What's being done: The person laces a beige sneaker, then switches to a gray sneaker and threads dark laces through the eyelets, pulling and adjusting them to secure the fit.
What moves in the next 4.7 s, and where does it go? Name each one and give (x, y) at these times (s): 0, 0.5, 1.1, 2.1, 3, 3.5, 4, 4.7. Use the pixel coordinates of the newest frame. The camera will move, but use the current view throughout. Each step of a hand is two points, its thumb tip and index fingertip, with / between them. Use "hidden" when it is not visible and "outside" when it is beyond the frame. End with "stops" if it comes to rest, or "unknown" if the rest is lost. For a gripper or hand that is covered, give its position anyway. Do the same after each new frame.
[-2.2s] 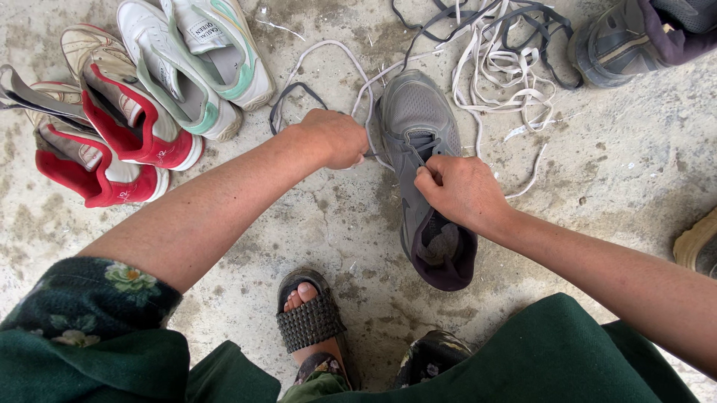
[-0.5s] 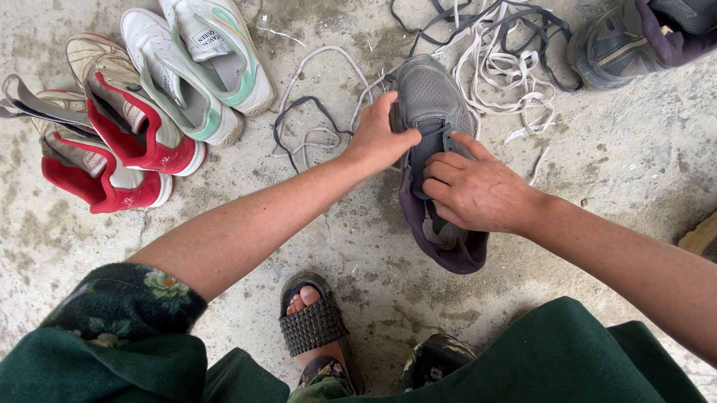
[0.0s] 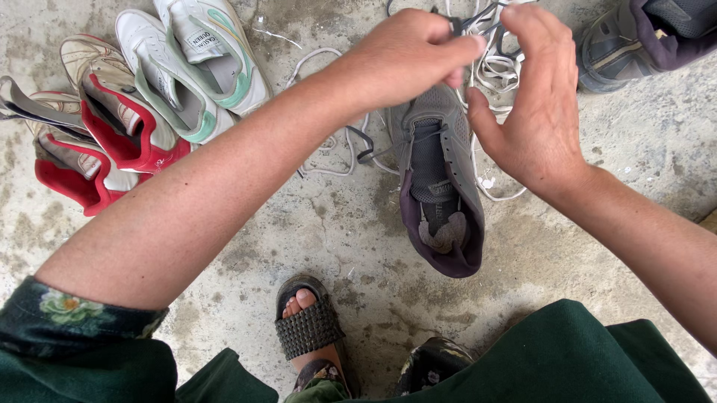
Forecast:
dark gray shoelace: (421, 114) (393, 101) (434, 89) (389, 107) (413, 106) (426, 119) (446, 129) (440, 130)
left hand: (482, 45)/(456, 79) outside (414, 75)/(410, 71) (438, 145)/(436, 148) (449, 135)/(446, 147) (455, 150)/(451, 133) (417, 148)/(408, 145) (418, 151)/(399, 163)
right hand: (483, 92)/(514, 34) (556, 43)/(552, 57) (492, 95)/(499, 93) (445, 161)/(470, 131) (475, 149)/(468, 141) (465, 128)/(466, 138) (589, 114)/(593, 114) (556, 129)/(540, 133)

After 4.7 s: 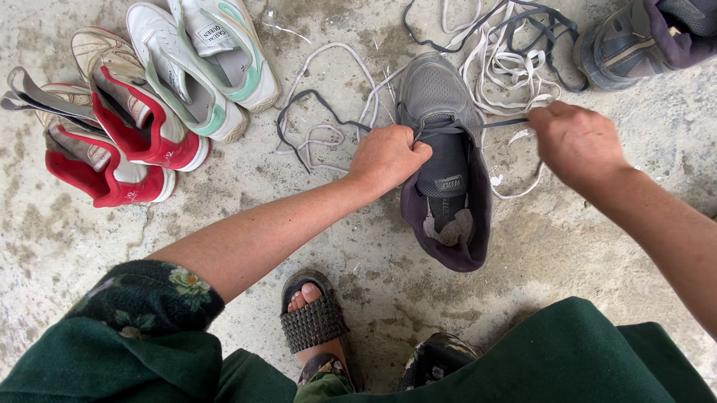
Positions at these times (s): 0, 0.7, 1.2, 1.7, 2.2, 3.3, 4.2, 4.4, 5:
left hand: (424, 148)/(404, 160) (421, 147)/(406, 159) (422, 152)/(407, 164) (423, 138)/(409, 137) (446, 128)/(443, 132) (447, 130)/(448, 132) (461, 131)/(447, 132) (454, 126)/(450, 130) (433, 120)/(443, 123)
right hand: (563, 128)/(547, 132) (546, 125)/(532, 126) (491, 144)/(487, 127) (488, 134)/(493, 132) (484, 123)/(491, 125) (472, 119)/(476, 133) (477, 129)/(482, 123) (475, 134)/(477, 120) (481, 119)/(477, 126)

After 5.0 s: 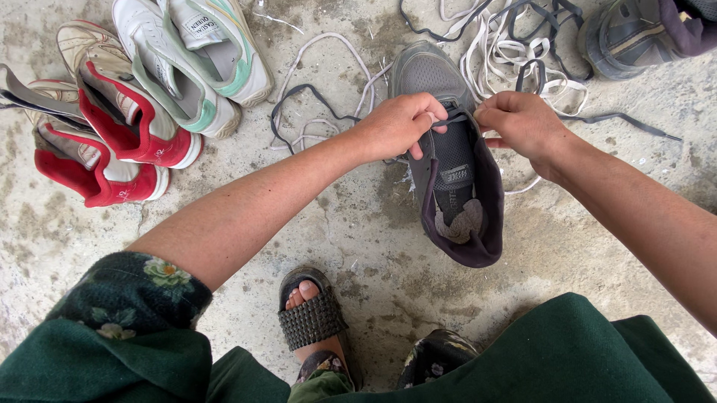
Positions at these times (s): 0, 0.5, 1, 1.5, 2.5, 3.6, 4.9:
left hand: (431, 116)/(440, 118) (443, 114)/(432, 135) (438, 125)/(436, 136) (438, 132)/(434, 131) (442, 119)/(441, 119) (443, 133)/(439, 131) (443, 128)/(437, 133)
right hand: (479, 114)/(475, 122) (481, 102)/(481, 133) (450, 117)/(462, 133) (461, 122)/(467, 117) (453, 110)/(465, 129) (474, 130)/(479, 133) (461, 129)/(467, 129)

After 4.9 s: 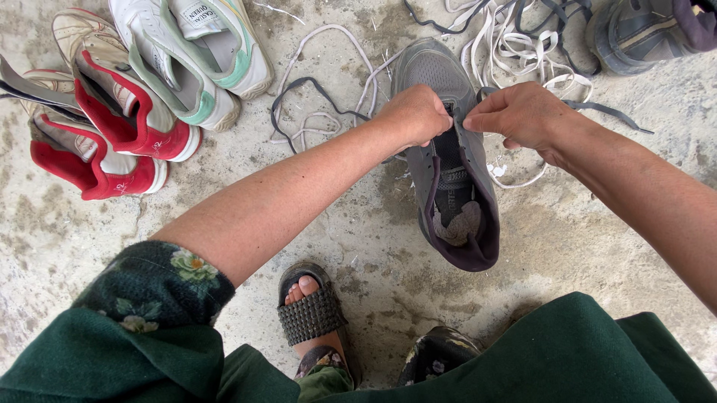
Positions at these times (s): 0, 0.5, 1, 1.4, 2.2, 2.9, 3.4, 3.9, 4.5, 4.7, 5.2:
gray sneaker with purple lining: (446, 156) (447, 155) (444, 155) (435, 149) (434, 151) (439, 147) (444, 144) (452, 142) stops
dark gray shoelace: (457, 115) (455, 119) (454, 117) (457, 116) (466, 109) (437, 114) (445, 116) (447, 112) (432, 113) (434, 115) (454, 110)
left hand: (449, 124)/(443, 130) (442, 125)/(440, 119) (420, 144)/(408, 130) (410, 125)/(403, 115) (450, 92)/(448, 119) (425, 143)/(404, 128) (421, 139)/(426, 132) (436, 122)/(434, 124) (354, 41)/(356, 46) (354, 96)/(339, 99) (430, 126)/(407, 126)
right hand: (468, 125)/(474, 126) (474, 121)/(480, 119) (502, 125)/(533, 101) (579, 77)/(600, 65) (571, 42)/(579, 47) (443, 123)/(447, 117) (444, 133)/(452, 130) (449, 129)/(455, 121) (489, 131)/(501, 87) (496, 130)/(508, 85) (485, 132)/(520, 83)

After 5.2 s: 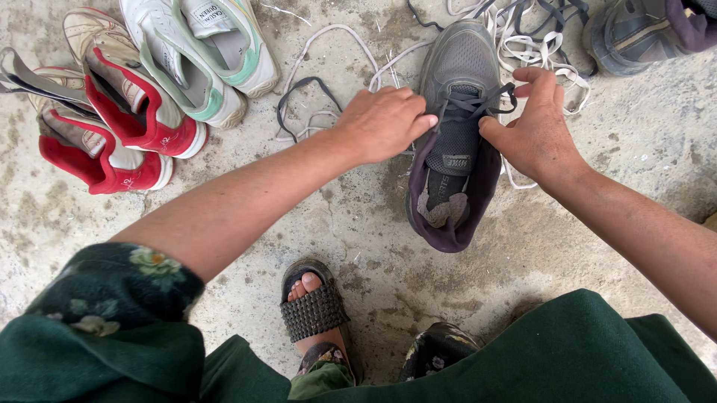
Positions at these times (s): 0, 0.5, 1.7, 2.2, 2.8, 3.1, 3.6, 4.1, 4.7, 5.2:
dark gray shoelace: (457, 105) (456, 104) (435, 113) (439, 122) (434, 115) (435, 114) (430, 114) (425, 116) (429, 116) (431, 112)
left hand: (433, 122)/(410, 122) (443, 128)/(426, 132) (383, 105)/(360, 87) (425, 129)/(423, 118) (408, 122)/(402, 140) (413, 133)/(408, 129) (428, 110)/(416, 127) (421, 112)/(415, 122) (413, 131)/(414, 121) (419, 125)/(414, 121)
right hand: (489, 128)/(525, 78) (444, 140)/(471, 143) (477, 124)/(496, 128) (457, 139)/(469, 123) (463, 135)/(469, 118) (466, 117)/(472, 109) (434, 126)/(443, 120) (436, 126)/(441, 115) (441, 125)/(445, 117) (443, 129)/(444, 119)

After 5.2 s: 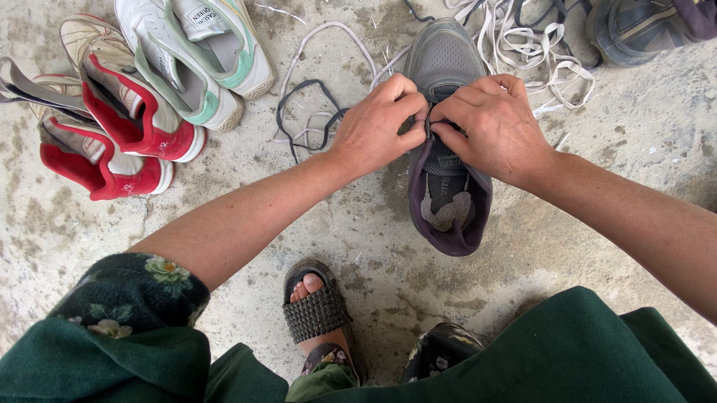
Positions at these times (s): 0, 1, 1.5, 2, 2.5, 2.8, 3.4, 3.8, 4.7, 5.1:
left hand: (416, 128)/(412, 124) (422, 135)/(419, 128) (401, 125)/(402, 123) (415, 115)/(408, 139) (419, 132)/(408, 130) (415, 120)/(409, 139) (421, 127)/(422, 116) (419, 125)/(406, 129) (420, 123)/(407, 139) (416, 133)/(398, 143)
right hand: (440, 131)/(441, 122) (441, 139)/(450, 120) (476, 125)/(473, 85) (474, 120)/(457, 103) (448, 133)/(456, 119) (442, 137)/(447, 121) (440, 132)/(443, 130) (438, 125)/(439, 118) (452, 125)/(463, 91) (482, 145)/(475, 106)

